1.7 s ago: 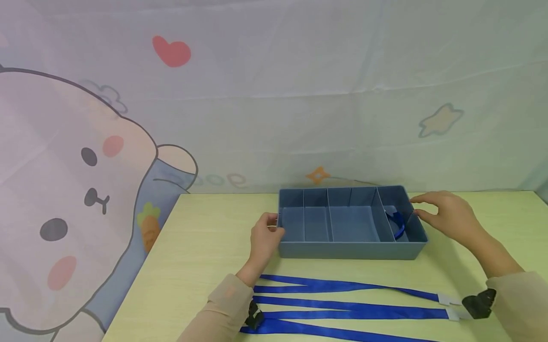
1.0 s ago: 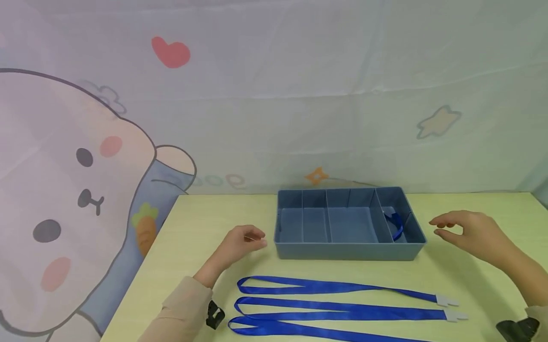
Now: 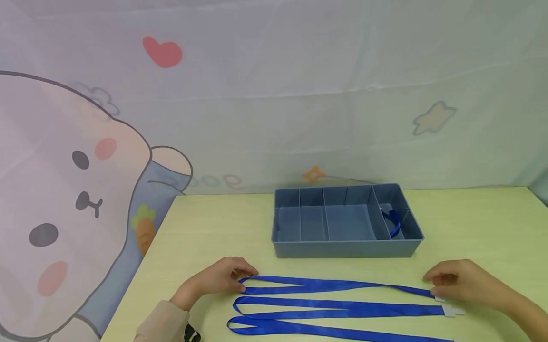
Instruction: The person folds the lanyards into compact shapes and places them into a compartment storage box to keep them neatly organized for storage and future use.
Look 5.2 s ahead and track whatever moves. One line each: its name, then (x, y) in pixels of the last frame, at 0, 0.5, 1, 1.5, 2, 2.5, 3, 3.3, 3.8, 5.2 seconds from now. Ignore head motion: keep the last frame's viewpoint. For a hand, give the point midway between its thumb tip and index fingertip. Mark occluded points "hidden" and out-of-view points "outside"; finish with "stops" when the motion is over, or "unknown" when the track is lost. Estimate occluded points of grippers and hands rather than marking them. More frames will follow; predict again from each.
blue lanyard with white clip: (341, 285) (340, 287) (340, 286) (340, 285) (341, 282) (342, 282) (343, 276) (343, 271) (344, 267) (349, 258)
left hand: (252, 275) (252, 279) (248, 282) (248, 279) (249, 274) (249, 266) (247, 260) (244, 256) (242, 253) (244, 248)
right hand: (416, 278) (414, 282) (418, 283) (421, 285) (417, 280) (425, 283) (431, 276) (433, 272) (434, 266) (441, 257)

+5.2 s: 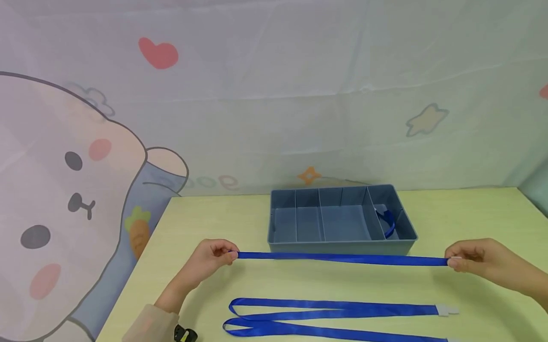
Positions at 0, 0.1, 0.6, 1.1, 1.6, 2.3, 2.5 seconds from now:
blue lanyard with white clip: (344, 258) (344, 258) (348, 247) (356, 242) (355, 243) (352, 260) hidden
left hand: (240, 249) (240, 250) (238, 244) (240, 238) (244, 233) (272, 228) unknown
right hand: (434, 256) (435, 256) (442, 240) (456, 234) (453, 227) (420, 231) unknown

